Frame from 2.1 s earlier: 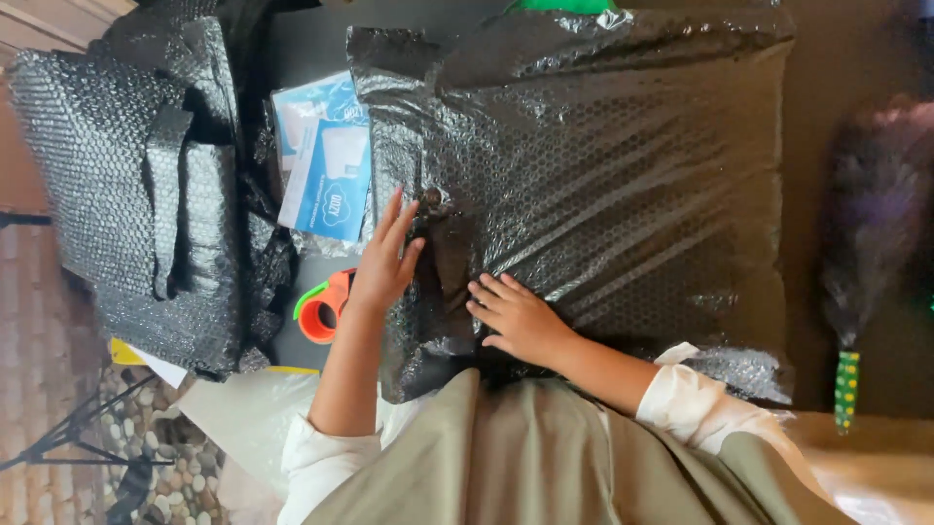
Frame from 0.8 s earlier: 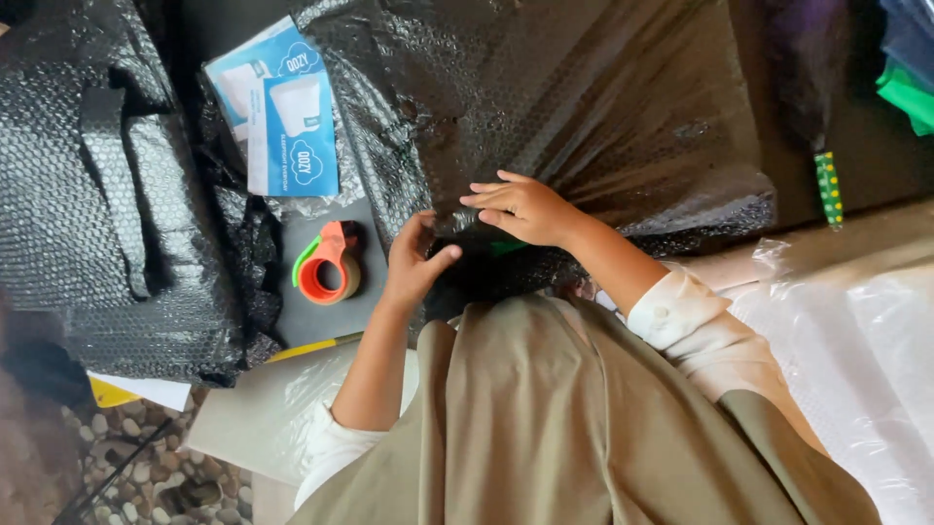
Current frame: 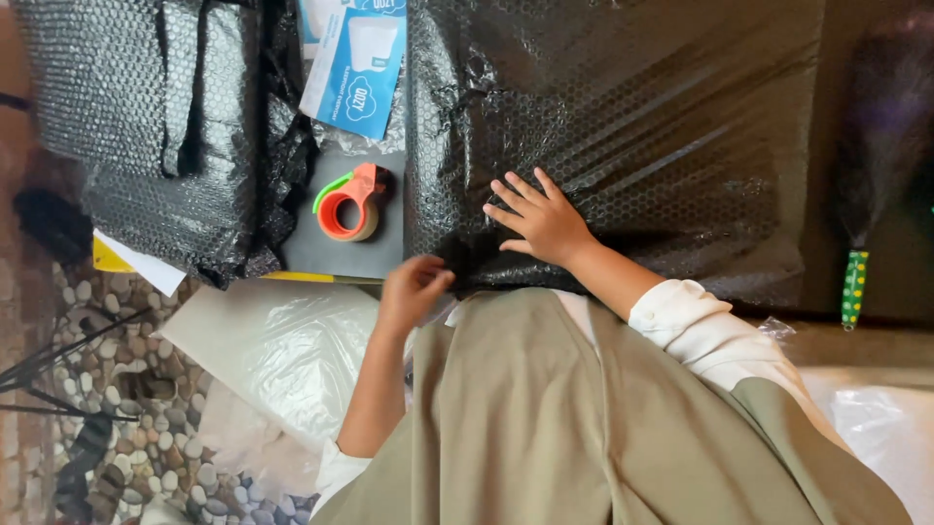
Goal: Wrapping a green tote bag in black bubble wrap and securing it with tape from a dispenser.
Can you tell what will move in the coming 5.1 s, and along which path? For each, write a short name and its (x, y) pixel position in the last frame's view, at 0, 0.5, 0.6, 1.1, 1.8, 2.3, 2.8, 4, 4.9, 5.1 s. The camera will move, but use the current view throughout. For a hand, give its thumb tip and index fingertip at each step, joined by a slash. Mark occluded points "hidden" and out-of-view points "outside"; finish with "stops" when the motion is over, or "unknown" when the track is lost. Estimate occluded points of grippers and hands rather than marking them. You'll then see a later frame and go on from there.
orange tape dispenser: (349, 206) (355, 197) (353, 199) (434, 209) (525, 258) (535, 259) (527, 280) (330, 190) stops
strip of clear tape: hidden hidden hidden hidden hidden hidden (604, 215) (587, 193) (610, 11) (542, 9)
left hand: (449, 279)/(443, 262) (373, 221)/(329, 179) (371, 228)/(318, 183) (437, 261)/(410, 192) (544, 326)/(488, 235) (542, 310)/(531, 294) (511, 336)/(502, 319) (362, 222)/(339, 228) (487, 190)/(497, 108) (488, 194)/(502, 113)
right hand: (500, 246)/(484, 207) (517, 255)/(498, 204) (513, 256)/(500, 205) (506, 225)/(521, 174) (562, 217)/(572, 223) (574, 230)/(585, 242) (645, 169)/(656, 180) (608, 177)/(597, 181) (525, 82)/(599, 27) (505, 104)/(531, 24)

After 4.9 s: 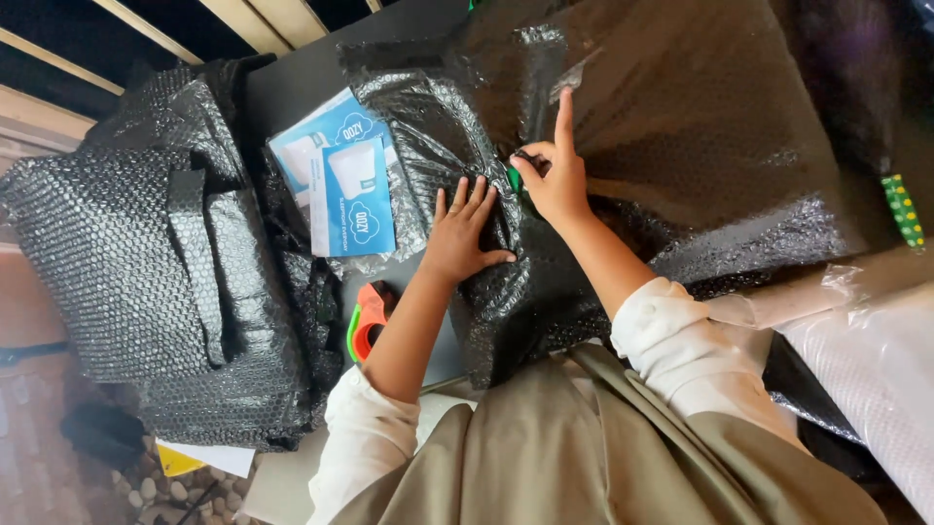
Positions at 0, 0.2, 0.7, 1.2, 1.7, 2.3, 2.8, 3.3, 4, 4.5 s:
green tote bag in black bubble wrap: (613, 168) (610, 166) (611, 163) (616, 160) (614, 152) (607, 157) (607, 158) (593, 158) (580, 158) (576, 160)
strip of clear tape: (572, 76) (505, 94) (529, 86) (534, 84) (515, 95) (503, 111) (487, 110) (503, 156) (475, 183) (475, 175)
left hand: (515, 263)/(495, 188) (517, 266)/(500, 189) (518, 266)/(499, 196) (519, 266)/(496, 193) (505, 242)/(483, 188) (465, 180)/(476, 163) (492, 189)/(490, 182) (484, 190)/(480, 183) (481, 195)/(460, 171) (467, 183)/(462, 169)
right hand: (516, 159)/(569, 93) (502, 182)/(504, 112) (510, 180)/(527, 103) (518, 164)/(531, 102) (477, 176)/(515, 112) (482, 189)/(501, 126) (501, 196)/(481, 124) (524, 152)/(525, 154) (482, 183)/(494, 179) (482, 183)/(498, 181)

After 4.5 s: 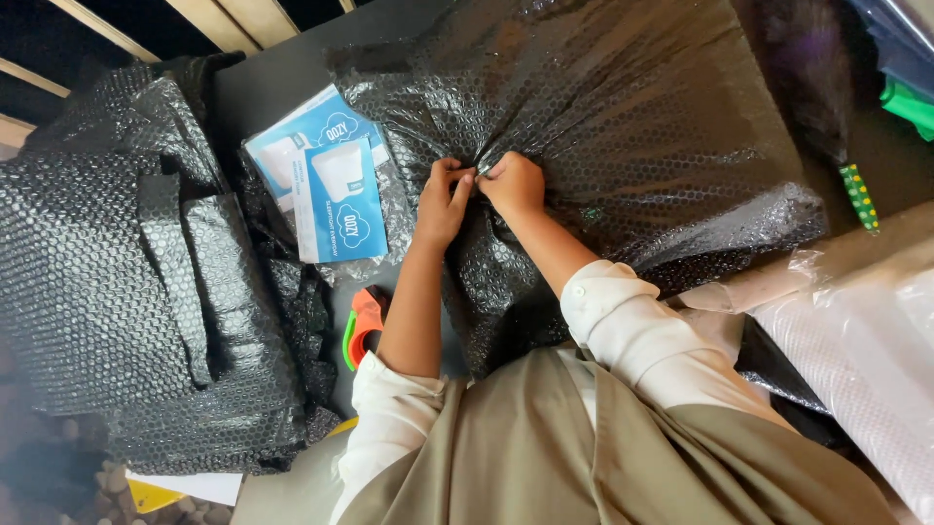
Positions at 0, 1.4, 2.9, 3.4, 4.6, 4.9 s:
orange tape dispenser: (363, 327) (363, 327) (363, 327) (370, 327) (562, 337) (579, 321)
green tote bag in black bubble wrap: (578, 153) (572, 144) (561, 112) (592, 104) (590, 125) (590, 125)
strip of clear tape: (483, 169) (504, 152) stops
left hand: (467, 179)/(460, 166) (474, 204)/(470, 194) (532, 328)/(508, 291) (427, 342)/(342, 353) (608, 390)/(532, 333) (637, 373)/(550, 320)
right hand: (478, 180)/(494, 178) (554, 201)/(540, 169) (692, 231)/(695, 193) (611, 303)/(601, 298) (606, 353)/(605, 309) (640, 312)/(648, 300)

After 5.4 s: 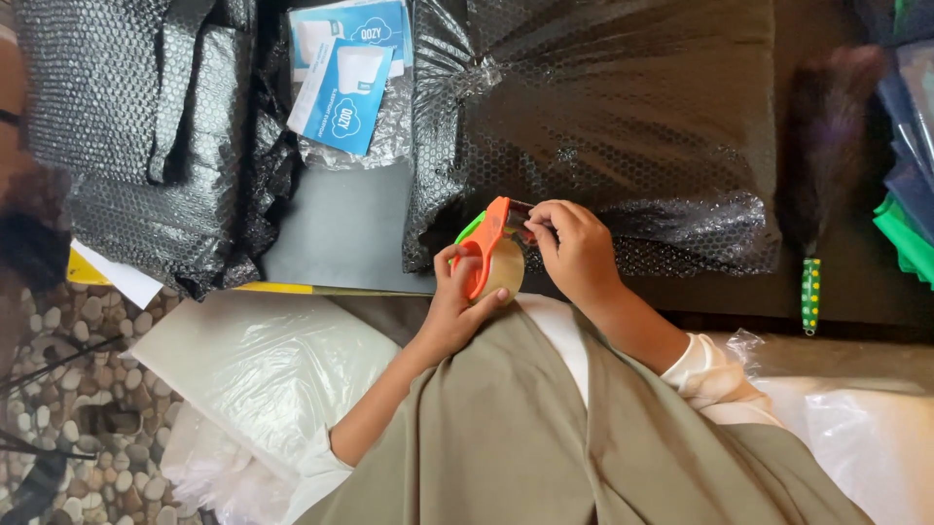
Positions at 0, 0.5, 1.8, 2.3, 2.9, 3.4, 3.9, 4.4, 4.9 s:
orange tape dispenser: (492, 251) (454, 276) (380, 303) (376, 318) (235, 414) (233, 382) (313, 332) (375, 336) (376, 350)
strip of clear tape: hidden hidden (414, 245) (437, 275) (289, 295) (281, 292) (278, 284) stops
left hand: (510, 293)/(486, 273) (467, 298)/(464, 313) (390, 341)/(369, 353) (384, 361)/(378, 367) (255, 441)/(269, 435) (251, 407)/(263, 399) (341, 356)/(346, 357) (395, 350)/(398, 354) (395, 382)/(393, 387)
right hand: (532, 220)/(536, 224) (489, 243)/(491, 248) (413, 224)/(424, 214) (415, 262)/(424, 263) (285, 289)/(283, 278) (284, 290)/(268, 254) (280, 305)/(273, 300) (364, 314)/(370, 310) (368, 261)/(372, 252)

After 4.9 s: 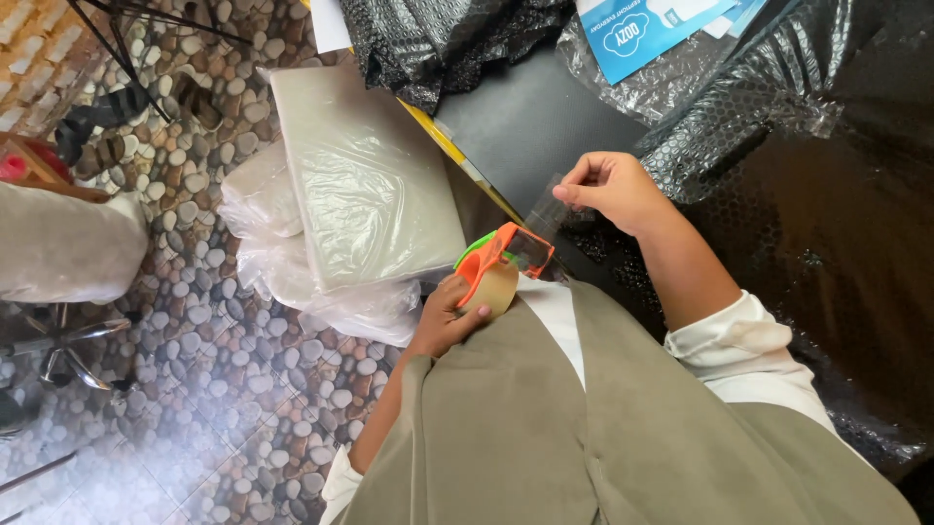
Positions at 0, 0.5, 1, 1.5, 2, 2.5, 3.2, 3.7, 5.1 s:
orange tape dispenser: (496, 270) (445, 267) (408, 249) (428, 212) (494, 251) (525, 301) (501, 280) (431, 257) (448, 195)
strip of clear tape: (549, 209) (476, 220) (455, 164) stops
strip of clear tape: hidden hidden hidden hidden hidden hidden (547, 227) (462, 226) hidden
left hand: (488, 307)/(480, 307) (445, 307)/(434, 312) (404, 289)/(406, 283) (430, 248)/(435, 238) (500, 288)/(485, 296) (528, 329)/(516, 336) (490, 317)/(477, 321) (425, 294)/(419, 298) (440, 231)/(441, 235)
right hand: (558, 194)/(567, 190) (474, 213)/(487, 216) (464, 154)/(471, 154) (433, 182)/(435, 152) (535, 225)/(540, 230) (567, 300)/(579, 296) (548, 212)/(561, 212) (458, 213)/(469, 216) (475, 175)/(484, 152)

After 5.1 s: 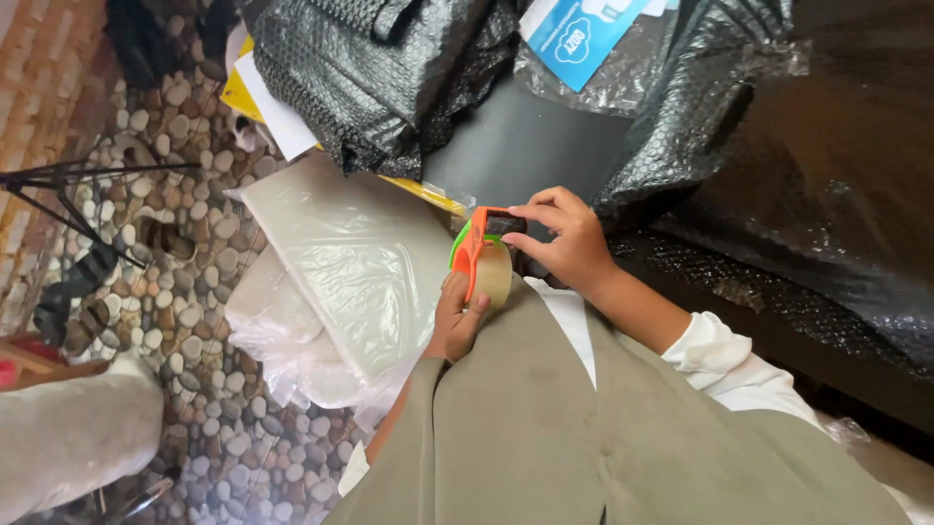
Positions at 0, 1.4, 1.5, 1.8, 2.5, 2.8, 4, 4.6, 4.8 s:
orange tape dispenser: (482, 255) (563, 269) (554, 274) (512, 285) (432, 263) (473, 258) (600, 273) (553, 298) (513, 300)
strip of clear tape: hidden (612, 230) (587, 224) (551, 254) (522, 238) stops
strip of clear tape: hidden hidden hidden hidden hidden hidden (698, 255) (590, 266) (564, 260)
left hand: (488, 293)/(487, 295) (562, 304)/(543, 315) (552, 308)/(531, 322) (511, 329)/(490, 333) (424, 299)/(431, 306) (469, 298)/(469, 299) (594, 306)/(565, 313) (548, 341)/(520, 342) (511, 352)/(498, 350)
right hand: (509, 231)/(512, 208) (625, 208)/(640, 206) (590, 213)/(605, 213) (547, 247)/(555, 248) (522, 242)/(538, 232) (516, 229)/(517, 200) (728, 243)/(739, 240) (579, 249)/(590, 257) (563, 255)/(571, 261)

